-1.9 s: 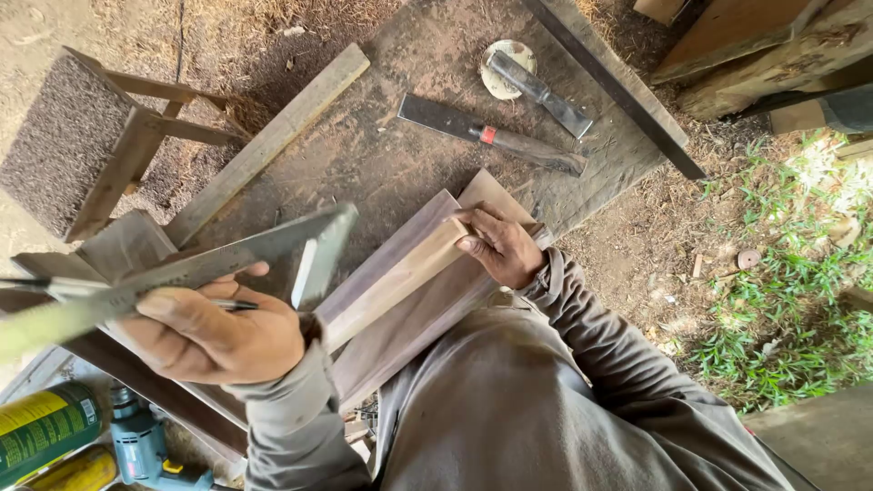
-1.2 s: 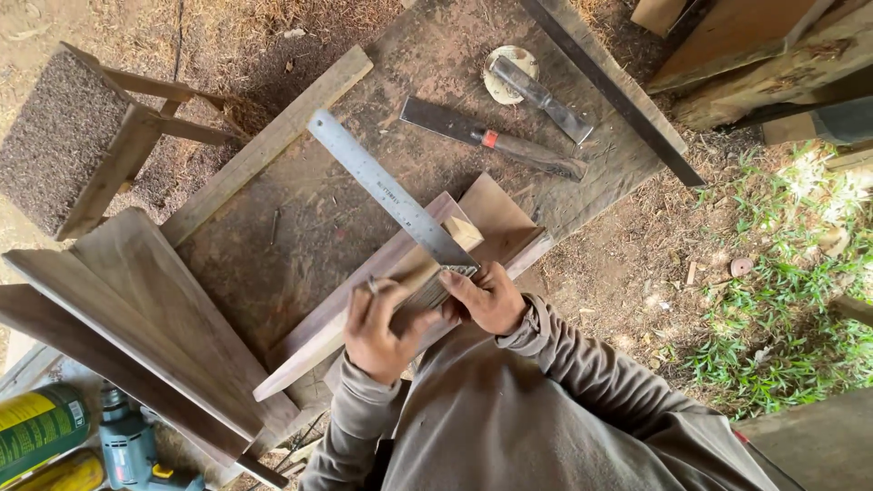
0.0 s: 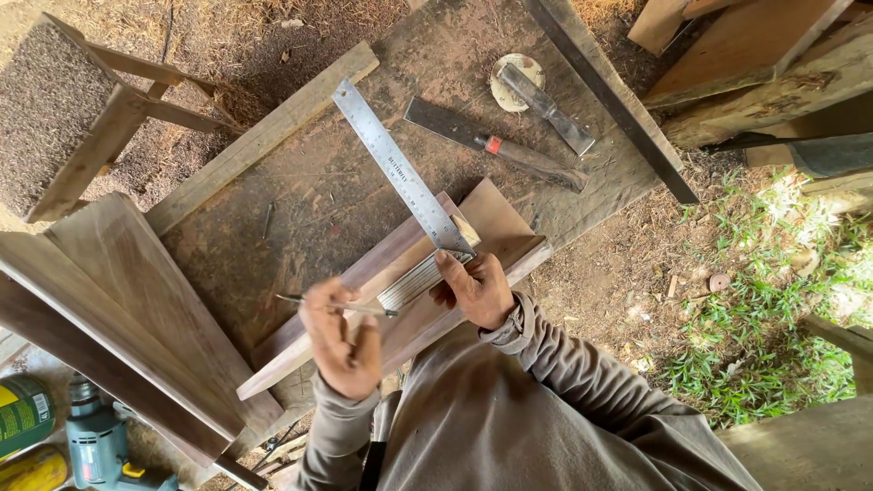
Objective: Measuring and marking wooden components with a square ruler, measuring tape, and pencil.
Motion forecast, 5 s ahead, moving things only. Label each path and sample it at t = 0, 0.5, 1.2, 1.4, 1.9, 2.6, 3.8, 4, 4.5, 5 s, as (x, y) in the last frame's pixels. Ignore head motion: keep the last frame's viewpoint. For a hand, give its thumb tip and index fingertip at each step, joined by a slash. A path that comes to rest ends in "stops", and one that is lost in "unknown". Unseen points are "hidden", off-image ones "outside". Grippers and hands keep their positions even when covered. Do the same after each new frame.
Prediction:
metal try square: (416, 195) (411, 189) (386, 151) (385, 151) (380, 146) (411, 206) (386, 230) (339, 244) (426, 265) (459, 234)
pencil: (334, 304) (360, 229) (429, 177) (426, 173) (423, 164) (335, 317) (389, 308) (378, 298) (361, 266) (369, 252)
pale tapered L-shaped wooden piece: (362, 293) (349, 303) (352, 300) (352, 299) (351, 298) (362, 288) (378, 273) (380, 264) (365, 271) (360, 261)
left hand: (371, 316)/(344, 285) (384, 218)/(396, 211) (454, 196)/(438, 190) (447, 190)/(434, 189) (444, 179)/(428, 177) (357, 309)/(348, 302) (424, 310)/(408, 295) (401, 285)/(393, 282) (375, 254)/(370, 249) (389, 242)/(375, 237)
right hand: (442, 255)/(445, 281) (438, 250)/(433, 280) (439, 249)/(427, 266) (438, 250)/(428, 270) (435, 249)/(427, 270) (437, 263)/(429, 286) (436, 287)/(427, 285) (451, 275)/(456, 244) (470, 236)/(484, 216) (471, 216)/(489, 230)

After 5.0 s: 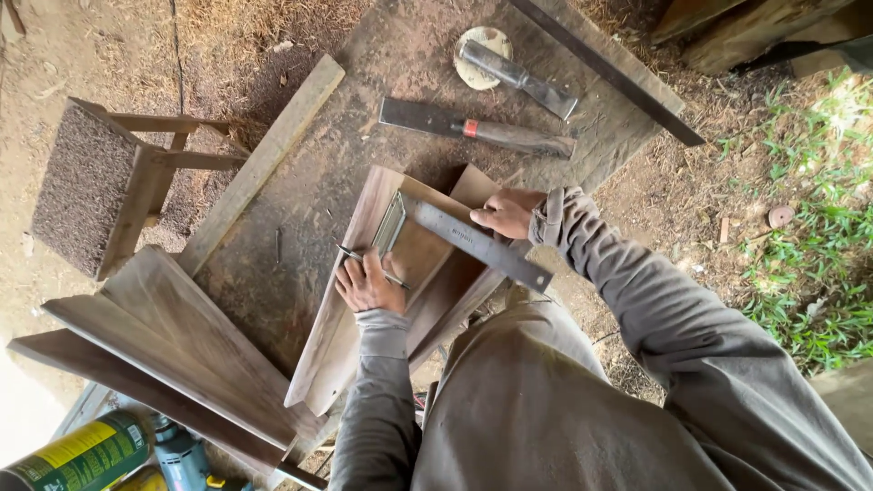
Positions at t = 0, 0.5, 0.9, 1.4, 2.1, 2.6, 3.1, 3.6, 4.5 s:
pencil: (371, 266) (379, 261) (389, 239) (393, 233) (393, 234) (391, 233) (392, 235) (391, 235) (369, 183)
pale tapered L-shaped wooden piece: (371, 273) (361, 281) (359, 278) (359, 281) (356, 281) (355, 282) (355, 283) (355, 283) (375, 277)
left hand: (390, 253)/(375, 251) (380, 261)/(386, 235) (392, 237)/(395, 216) (393, 233)/(400, 213) (394, 234)/(399, 213) (392, 233)/(399, 214) (393, 233)/(399, 214) (393, 232)/(398, 214) (386, 181)/(383, 185)
right hand: (469, 213)/(491, 223) (467, 225)/(480, 232) (471, 219)/(456, 208) (471, 231)/(452, 219) (466, 226)/(450, 219) (466, 234)/(448, 220) (466, 234)/(447, 222) (465, 237)/(444, 221) (454, 243)/(446, 219)

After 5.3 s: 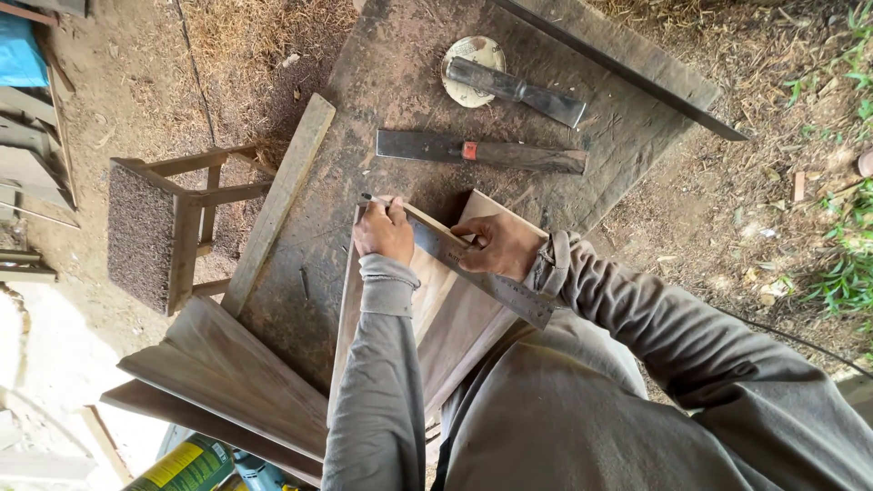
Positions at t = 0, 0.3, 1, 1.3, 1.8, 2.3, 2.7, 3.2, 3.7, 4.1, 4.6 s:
metal try square: (450, 251) (448, 249) (454, 255) (463, 260) (464, 261) (453, 254) stops
pencil: (382, 200) (381, 200) (405, 215) (422, 228) (417, 231) (370, 225) (378, 213) (391, 231) (384, 245) (377, 209) (400, 219)
pale tapered L-shaped wooden piece: (409, 293) (414, 292) (390, 295) (384, 296) (381, 295) (399, 301) (402, 299) (390, 299) (392, 299) (404, 300) (392, 298)
left hand: (397, 199)/(395, 204) (398, 199)/(398, 202) (422, 218)/(422, 224) (445, 229)/(443, 226) (445, 231)/(445, 229) (385, 222)/(377, 219) (385, 211)/(388, 208) (403, 232)/(404, 221) (396, 230)/(398, 215) (393, 200)/(396, 207) (415, 211)/(416, 220)

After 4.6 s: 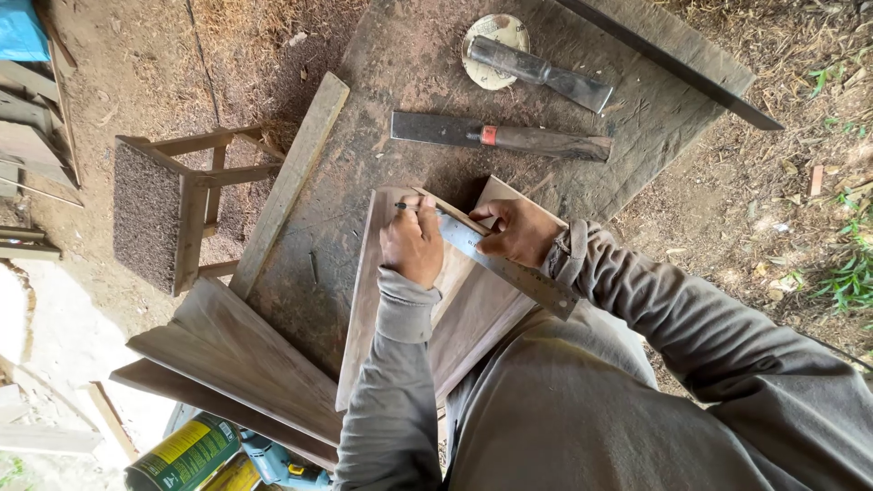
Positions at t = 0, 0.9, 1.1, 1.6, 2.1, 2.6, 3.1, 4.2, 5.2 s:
metal try square: (471, 244) (476, 248) (477, 257) (442, 344) (410, 406) (424, 386) (329, 295) (346, 303) (346, 303)
pencil: (413, 207) (368, 271) (370, 327) (338, 335) (382, 469) (415, 465) (313, 365) (330, 310) (400, 429)
pale tapered L-shaped wooden piece: (402, 286) (411, 276) (411, 276) (411, 276) (411, 276) (411, 276) (411, 276) (398, 262) (370, 312)
left hand: (429, 200)/(429, 208) (378, 272)/(381, 254) (376, 314)/(378, 298) (394, 342)/(359, 330) (389, 448)/(384, 456) (415, 445)/(408, 446) (339, 342)/(304, 349) (371, 311)/(357, 320) (447, 426)/(418, 420)
right hand: (483, 249)/(475, 220) (481, 254)/(481, 189) (482, 278)/(469, 200) (446, 386)/(409, 353) (489, 351)/(470, 322) (478, 356)/(461, 336) (632, 300)/(627, 291) (628, 317)/(611, 303) (641, 331)/(620, 305)

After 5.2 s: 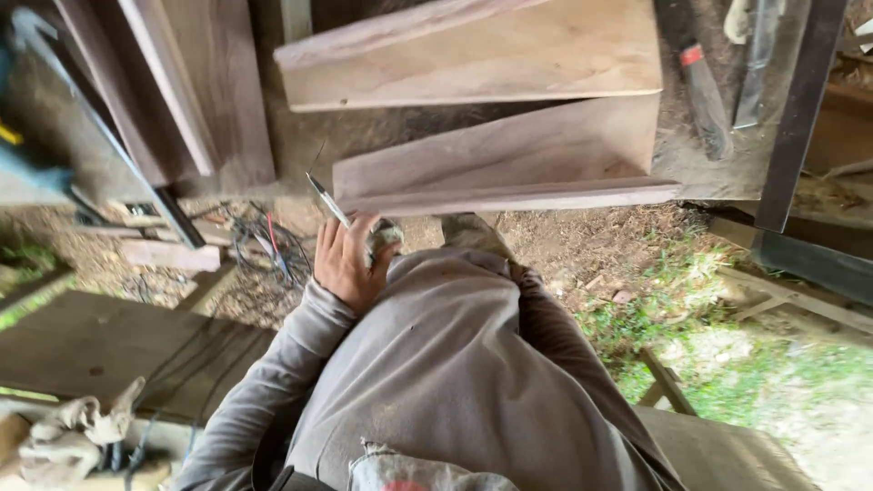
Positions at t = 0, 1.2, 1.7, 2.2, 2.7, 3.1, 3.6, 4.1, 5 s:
pencil: (331, 205) hidden (409, 242) (288, 216) (300, 221) (299, 230) (354, 223) (426, 214) hidden
tape measure with yellow tape: hidden (487, 228) (448, 253) (646, 165) (628, 195) (624, 206) (700, 201) (687, 232) (605, 239)
pinkish tapered L-shaped wooden piece: (511, 164) (511, 164) (511, 164) (511, 164) (511, 164) (511, 164) (511, 164) (493, 165) (487, 168)
left hand: (391, 242)/(372, 214) (476, 280)/(471, 246) (426, 252)/(424, 237) (313, 227)/(314, 220) (310, 230)/(306, 223) (311, 237)/(305, 232) (378, 245)/(351, 193) (432, 219)/(431, 194) (286, 3)/outside
right hand: (507, 286)/(504, 260) (485, 257)/(487, 198) (428, 287)/(428, 195) (632, 170)/(627, 170) (634, 197)/(633, 204) (625, 202)/(623, 203) (695, 201)/(692, 214) (696, 236)/(676, 246) (623, 212)/(629, 192)

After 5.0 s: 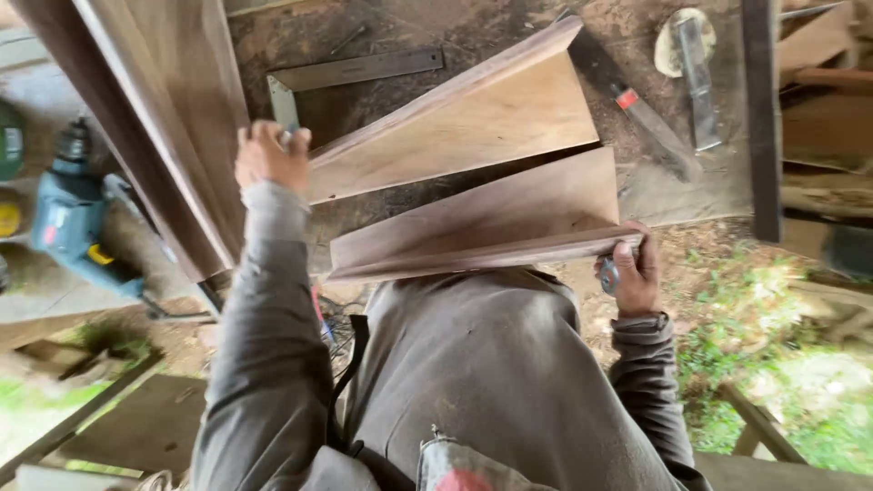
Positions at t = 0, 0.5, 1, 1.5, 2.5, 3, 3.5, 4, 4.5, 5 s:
metal try square: (327, 74) (330, 54) (341, 91) (559, 158) (556, 172) (559, 180) (571, 175) (571, 178) (572, 174) (599, 168)
pencil: hidden hidden hidden (501, 222) (501, 240) (543, 250) (561, 248) (561, 251) (568, 246) (557, 207)
tape measure with yellow tape: (610, 271) (615, 290) (640, 279) (619, 266) (610, 264) hidden hidden hidden (620, 272) hidden
pinkish tapered L-shaped wooden piece: (491, 222) (498, 227) (493, 232) (481, 230) (477, 239) (485, 237) (491, 239) (491, 237) (500, 233) (546, 210)
left hand: (308, 133)/(279, 133) (291, 94)/(253, 77) (351, 153)/(343, 153) (518, 235)/(526, 221) (526, 250)/(533, 231) (544, 245)/(555, 234) (559, 243)/(571, 230) (559, 248)/(572, 232) (566, 244)/(576, 231) (579, 202)/(579, 203)
right hand: (620, 245)/(624, 225) (638, 265)/(649, 245) (625, 269)/(652, 246) (587, 268)/(612, 229) (593, 275)/(602, 247) (592, 270)/(608, 246) (599, 270)/(610, 244) (598, 271)/(612, 245) (606, 280)/(619, 246) (632, 291)/(650, 258)

